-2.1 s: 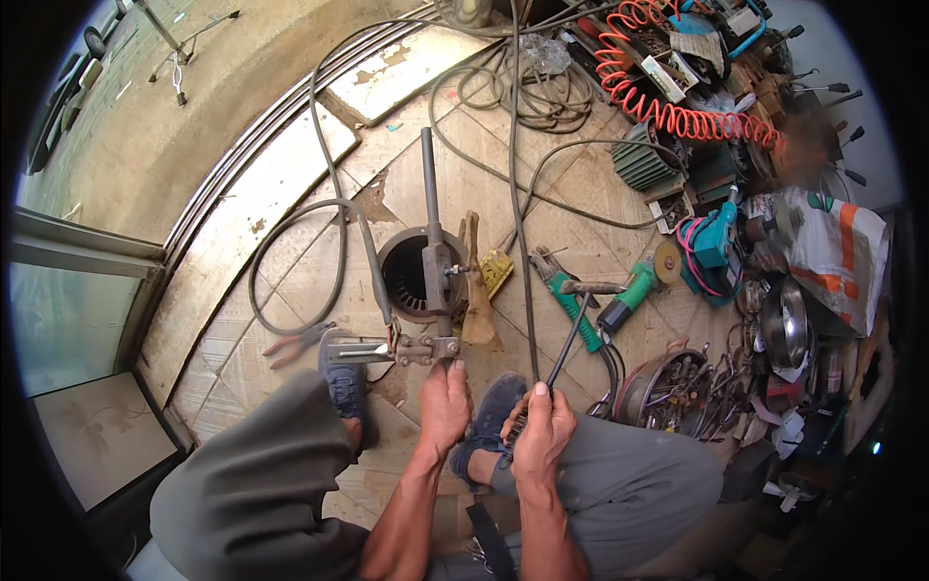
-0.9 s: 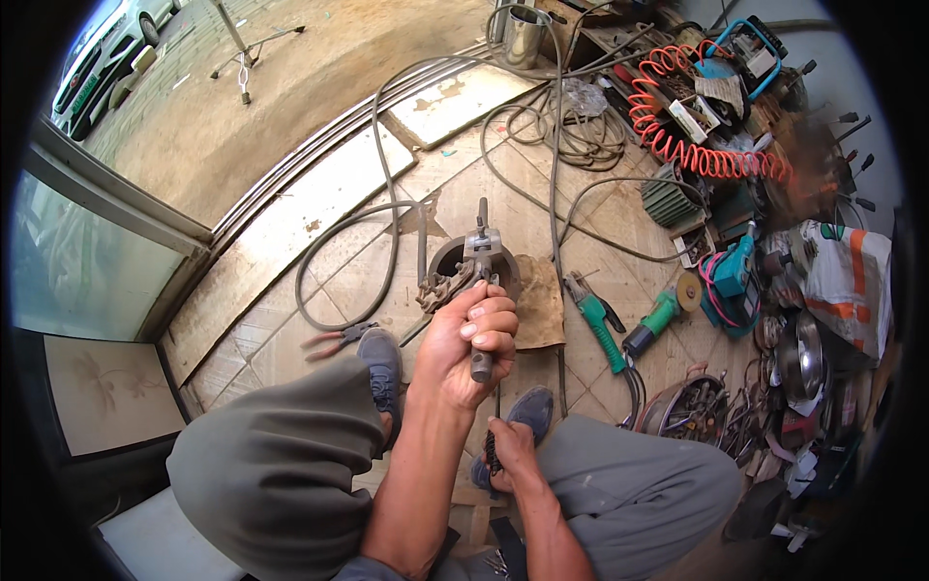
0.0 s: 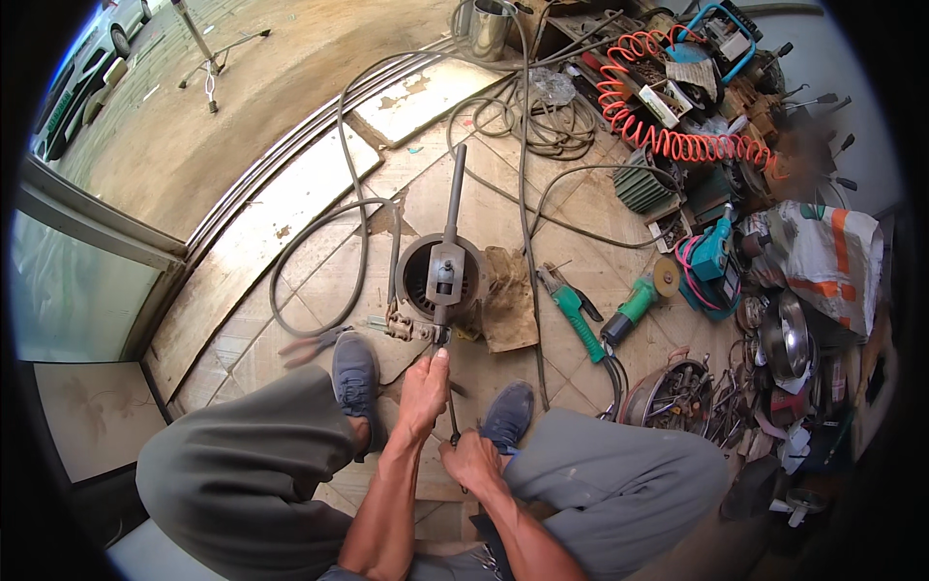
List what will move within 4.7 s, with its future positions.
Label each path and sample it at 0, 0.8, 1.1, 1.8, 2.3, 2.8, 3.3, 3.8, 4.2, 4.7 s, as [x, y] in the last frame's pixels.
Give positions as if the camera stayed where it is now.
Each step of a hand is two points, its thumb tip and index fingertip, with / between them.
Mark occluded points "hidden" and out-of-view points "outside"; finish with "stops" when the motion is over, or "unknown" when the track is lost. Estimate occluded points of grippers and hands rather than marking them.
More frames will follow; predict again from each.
long steel tap wrench: [446, 273] [428, 279] [431, 282] [434, 280] [435, 281] [437, 280] [440, 284] [441, 281] stops
welding ground clamp with cable: [402, 328] [440, 339] [440, 340] [441, 338] [440, 339] [438, 340] [432, 340] [433, 342] [436, 345] [423, 345]
chipping hammer with spring handle: [451, 417] [444, 432] [445, 435] [443, 438] [443, 439] [444, 440] [443, 443] [446, 438] hidden hidden
left hand: [444, 351]/[441, 376] [434, 357]/[420, 386] [436, 359]/[424, 388] [440, 359]/[427, 387] [442, 359]/[430, 385] [444, 359]/[431, 386] [444, 361]/[431, 388] [446, 356]/[444, 382] [433, 363]/[459, 384] [444, 357]/[461, 380]
right hand: [448, 442]/[462, 453] [432, 455]/[450, 457] [432, 456]/[450, 460] [430, 458]/[450, 459] [429, 459]/[450, 461] [430, 459]/[450, 461] [430, 456]/[446, 456] [436, 459]/[452, 459] [431, 460]/[446, 461] [427, 458]/[444, 449]

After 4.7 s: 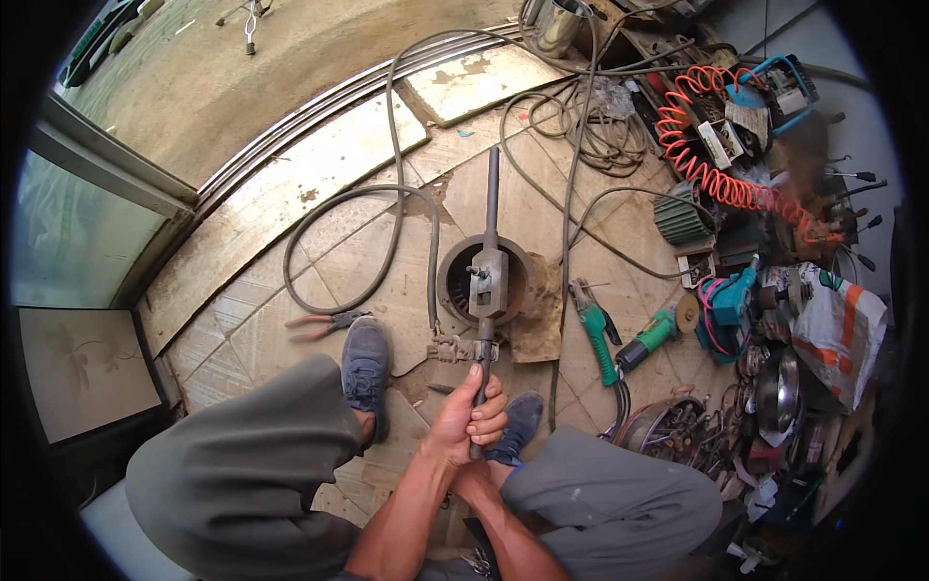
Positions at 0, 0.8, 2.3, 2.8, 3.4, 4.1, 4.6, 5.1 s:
long steel tap wrench: [489, 282] [493, 284] [476, 287] [477, 297] [484, 291] [489, 302] [412, 349] [327, 419]
welding ground clamp with cable: [454, 350] [446, 353] [426, 362] [429, 397] [429, 385] [414, 371] [336, 453] [216, 508]
left hand: [474, 365]/[489, 393] [470, 377]/[462, 379] [465, 378]/[459, 383] [458, 385]/[451, 376] [455, 373]/[460, 366] [471, 389]/[467, 395] [392, 521]/[411, 522] [242, 576]/[282, 576]
right hand: [429, 459]/[445, 449] [429, 467]/[444, 463] [505, 399]/[512, 407] [496, 138]/[494, 155] [520, 151]/[513, 170] [520, 159]/[516, 170] [455, 204]/[462, 204] [372, 327]/[368, 329]

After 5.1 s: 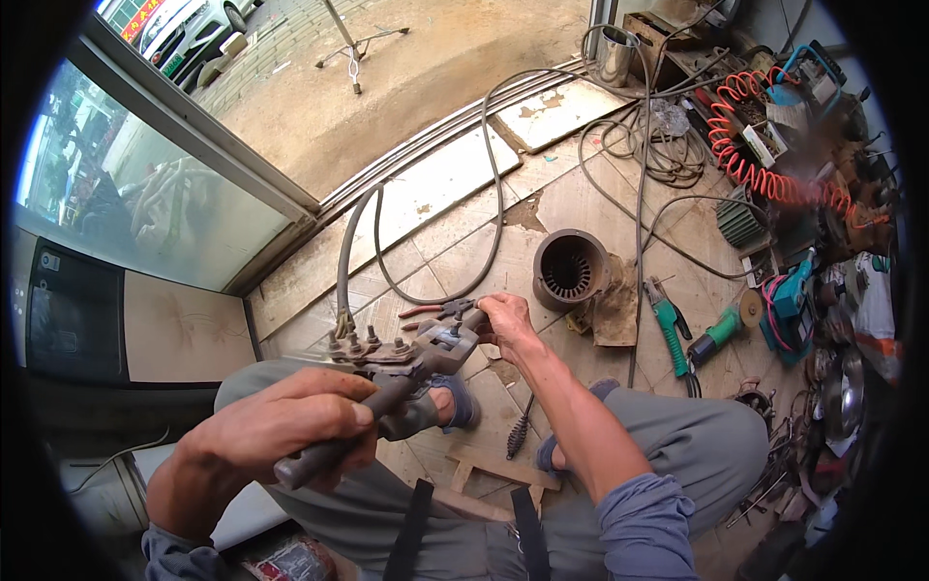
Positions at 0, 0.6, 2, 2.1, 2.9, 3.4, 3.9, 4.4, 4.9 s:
long steel tap wrench: [443, 349] [473, 362] [494, 329] [493, 329] [462, 303] [444, 309] [487, 324] [516, 430] [510, 439]
welding ground clamp with cable: [363, 353] [451, 312] [468, 296] [468, 296] [430, 266] [408, 277] [458, 291] [486, 423] [475, 441]
left hand: [360, 411]/[386, 435] [441, 362]/[463, 374] [482, 358]/[471, 361] [481, 351]/[470, 356] [402, 240]/[406, 264] [370, 249]/[377, 268] [440, 293]/[438, 315] [514, 508]/[522, 487] [509, 521]/[514, 500]
right hand: [479, 304]/[475, 306] [485, 346]/[481, 345] [516, 380]/[522, 389] [518, 385]/[527, 395] [518, 419]/[529, 419] [519, 419]/[529, 420] [518, 422]/[529, 423] [515, 426]/[528, 433] [515, 428]/[524, 430]

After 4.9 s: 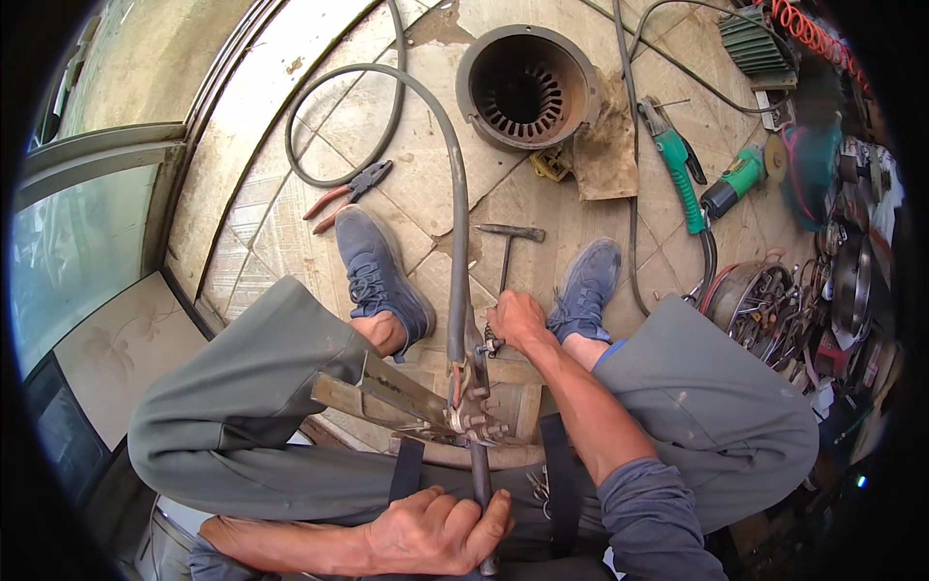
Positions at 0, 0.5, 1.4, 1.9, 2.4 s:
long steel tap wrench: [478, 392] [476, 396] [410, 408] [399, 292] [360, 358]
welding ground clamp with cable: [428, 407] [439, 425] [339, 359] [321, 246] [291, 298]
green welding electrode holder: [674, 155] [674, 155] [674, 155] [665, 156] [706, 148]
left hand: [497, 517]/[498, 493] [483, 527]/[493, 501] [389, 445]/[397, 438] [215, 398]/[272, 433] [308, 441]/[337, 452]
right hand: [492, 313]/[504, 312] [494, 311]/[504, 312] [594, 245]/[603, 261] [663, 186]/[680, 181] [703, 176]/[716, 179]

